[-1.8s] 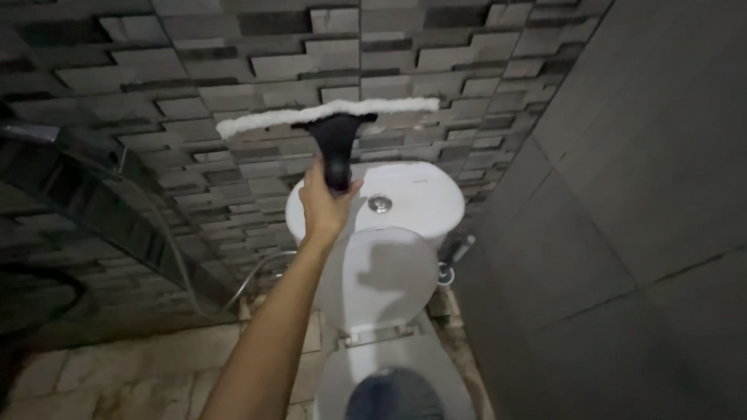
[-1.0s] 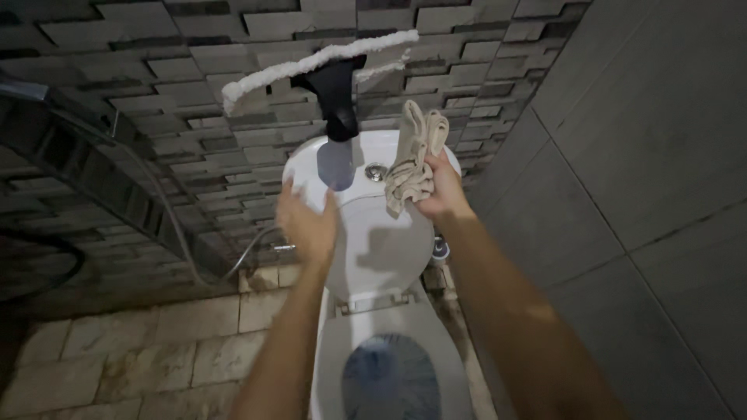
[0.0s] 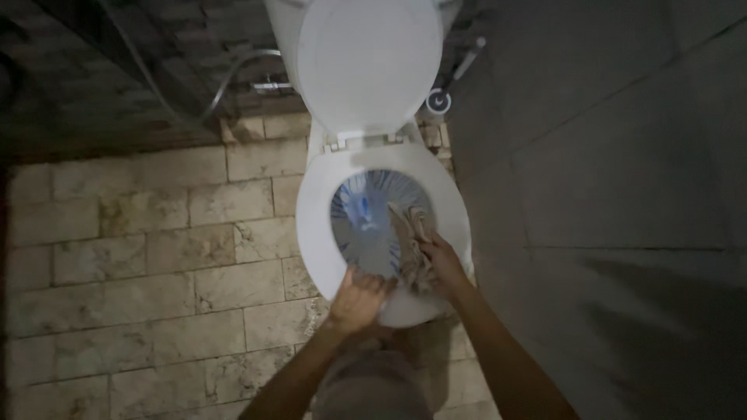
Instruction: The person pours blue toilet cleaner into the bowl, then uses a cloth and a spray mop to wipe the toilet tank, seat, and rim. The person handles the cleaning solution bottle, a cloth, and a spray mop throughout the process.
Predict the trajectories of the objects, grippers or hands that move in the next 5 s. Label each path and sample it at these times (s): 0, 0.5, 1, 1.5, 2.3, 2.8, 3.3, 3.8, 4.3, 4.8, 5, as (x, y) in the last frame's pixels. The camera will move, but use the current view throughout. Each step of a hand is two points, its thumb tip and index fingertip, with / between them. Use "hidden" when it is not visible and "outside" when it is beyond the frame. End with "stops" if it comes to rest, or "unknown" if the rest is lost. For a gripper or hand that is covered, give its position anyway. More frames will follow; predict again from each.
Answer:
beige cloth: (412, 247) (458, 92) (441, 131) (472, 142) (456, 143) (380, 151) (299, 197) (328, 178) (461, 189) (345, 174) (317, 180)
white toilet seat: (383, 233) (386, 143) (354, 123) (381, 56) outside (318, 103) (324, 190) (323, 155) (352, 168) (341, 175) (349, 165)
left hand: (387, 326)/(387, 275) (378, 168)/(362, 155) (377, 162)/(373, 150) (376, 155)/(382, 138) (375, 155)/(379, 142) (383, 184)/(375, 179) (415, 272)/(405, 230) (391, 237)/(363, 144) (383, 238)/(376, 175) (377, 254)/(360, 221) (378, 240)/(353, 187)
right hand: (422, 244)/(415, 229) (464, 104)/(467, 76) (442, 145)/(443, 123) (493, 153)/(486, 159) (462, 148)/(445, 147) (393, 188)/(365, 172) (308, 197)/(296, 198) (329, 185)/(324, 188) (442, 198)/(449, 196) (362, 190)/(355, 179) (331, 195)/(319, 191)

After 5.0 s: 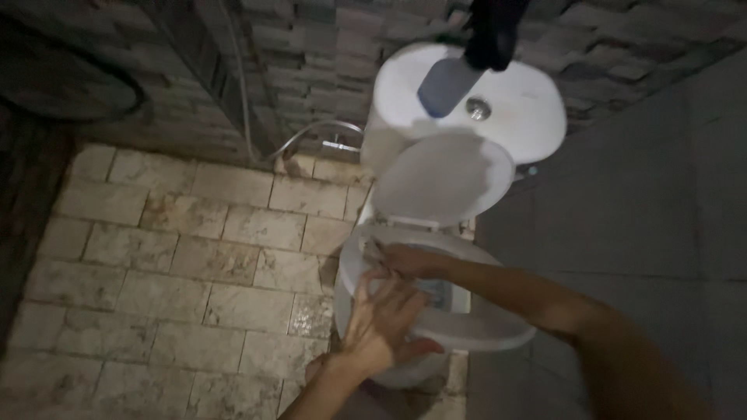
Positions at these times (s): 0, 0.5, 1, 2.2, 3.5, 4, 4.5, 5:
spray mop with black head, white pad and bottle: (493, 33) (493, 33) (493, 33) (460, 162) (634, 417) (605, 419) (597, 415) (557, 265)
beige cloth: (373, 252) (546, 223) (544, 255) (554, 216) (579, 224) (613, 229) (605, 233) (583, 251)
white toilet seat: (434, 289) (447, 220) (447, 192) (480, 192) stops
left hand: (439, 355)/(425, 297) (455, 230)/(397, 139) (460, 126)/(367, 91) (442, 193)/(417, 143) (543, 364)/(548, 315) (519, 379)/(528, 344) (519, 370)/(518, 339) (499, 271)/(485, 231)
right hand: (384, 271)/(372, 261) (552, 225)/(532, 209) (557, 257)/(544, 246) (586, 205)/(559, 164) (557, 256)/(544, 210) (613, 283)/(608, 227) (620, 276)/(601, 220) (601, 264)/(562, 237)

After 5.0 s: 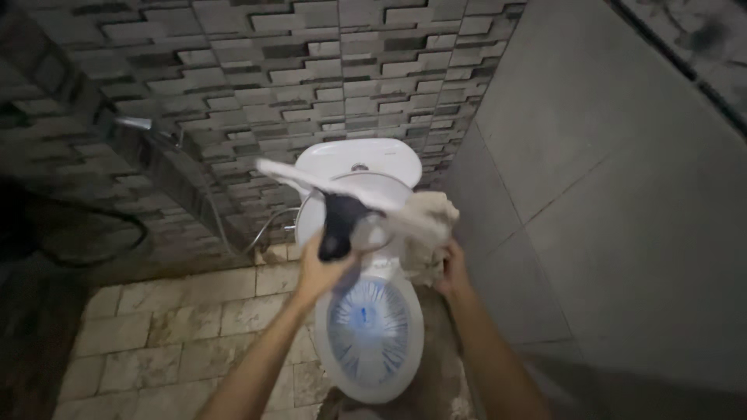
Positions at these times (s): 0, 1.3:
spray mop with black head, white pad and bottle: (340, 229) (329, 135)
left hand: (356, 252)/(346, 234) (339, 163)/(301, 146)
right hand: (438, 237)/(418, 229) (421, 230)/(423, 224)

